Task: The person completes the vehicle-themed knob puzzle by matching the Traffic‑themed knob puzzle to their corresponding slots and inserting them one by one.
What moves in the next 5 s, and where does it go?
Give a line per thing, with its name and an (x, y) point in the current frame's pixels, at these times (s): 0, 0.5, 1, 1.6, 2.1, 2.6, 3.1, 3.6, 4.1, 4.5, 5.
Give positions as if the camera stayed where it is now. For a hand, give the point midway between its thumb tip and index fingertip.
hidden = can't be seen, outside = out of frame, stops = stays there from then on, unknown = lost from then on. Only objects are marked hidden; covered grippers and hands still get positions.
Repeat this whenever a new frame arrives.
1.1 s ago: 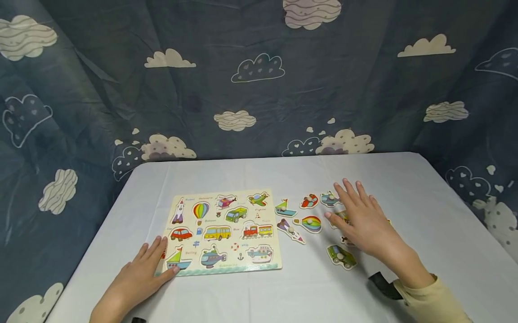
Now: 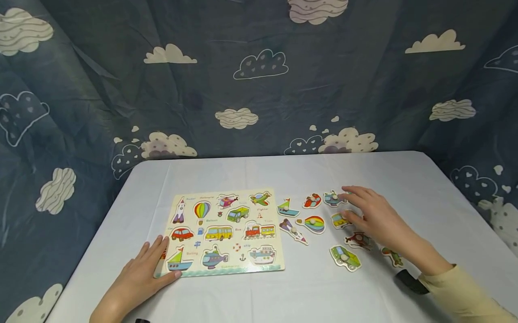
yellow bus puzzle piece: (345, 219) (345, 219) (346, 218) (348, 216) (333, 215) (309, 213) (286, 215) (271, 216) (257, 216) (241, 218) (224, 229)
right hand: (345, 206) (352, 215) (349, 218) (352, 217) (337, 215) (313, 214) (292, 217) (278, 216) (264, 217) (249, 218) (234, 228)

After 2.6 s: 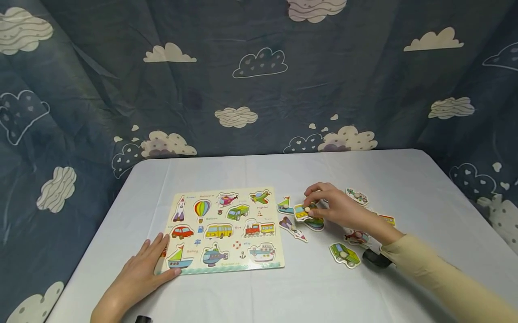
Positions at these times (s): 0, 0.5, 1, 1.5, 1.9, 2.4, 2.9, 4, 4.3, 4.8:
yellow bus puzzle piece: (308, 211) (286, 213) (270, 214) (257, 213) (241, 216) (224, 227) (219, 232) stops
right hand: (313, 212) (291, 214) (278, 214) (264, 215) (249, 216) (234, 226) (226, 232) (226, 230) (227, 230) (253, 222)

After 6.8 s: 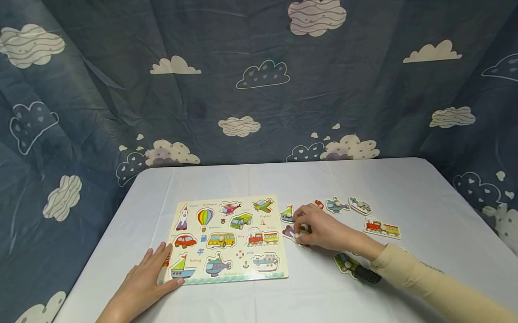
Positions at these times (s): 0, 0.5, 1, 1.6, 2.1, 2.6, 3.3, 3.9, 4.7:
white and purple rocket puzzle piece: (296, 235) (298, 231) (289, 229) (275, 226) (257, 221) (235, 216) (210, 211) (194, 212) (183, 216)
right hand: (303, 238) (305, 231) (295, 227) (280, 224) (262, 218) (241, 213) (218, 208) (203, 208) (192, 212)

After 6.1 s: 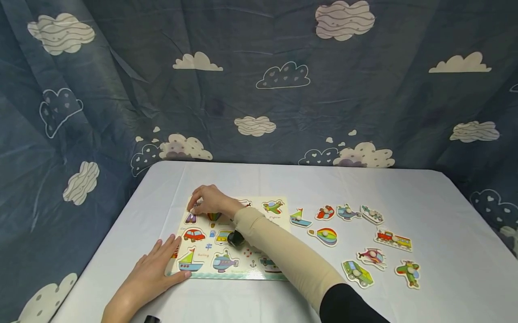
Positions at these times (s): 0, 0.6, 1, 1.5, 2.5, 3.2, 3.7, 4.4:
right hand: (199, 210) (206, 201) (219, 190) (233, 194) (284, 203) (334, 230) (379, 247) (416, 235)

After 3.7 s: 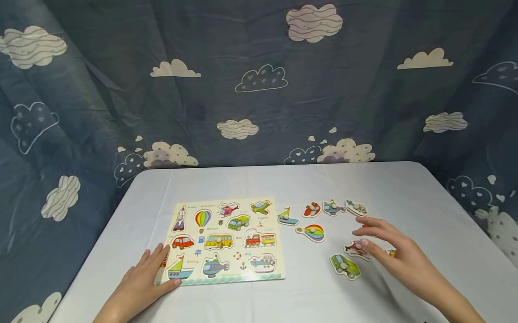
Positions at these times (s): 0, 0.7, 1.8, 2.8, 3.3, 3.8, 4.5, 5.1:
green airplane puzzle piece: (392, 260) (392, 260) (392, 260) (392, 260) (392, 260) (390, 258) (383, 252) (366, 248)
right hand: (360, 239) (395, 224) (404, 245) (400, 259) (399, 259) (397, 256) (390, 253) (374, 248)

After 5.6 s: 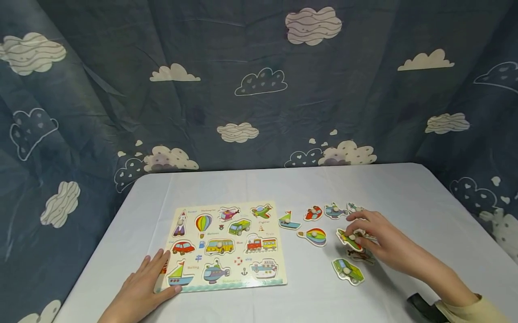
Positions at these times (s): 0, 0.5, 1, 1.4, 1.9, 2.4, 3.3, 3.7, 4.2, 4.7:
green airplane puzzle piece: (350, 240) (329, 225) (308, 216) (298, 212) (281, 208) (270, 208) (262, 211) stops
right hand: (357, 239) (337, 225) (317, 216) (305, 210) (289, 206) (277, 205) (267, 210) (268, 207) (281, 197) (300, 207)

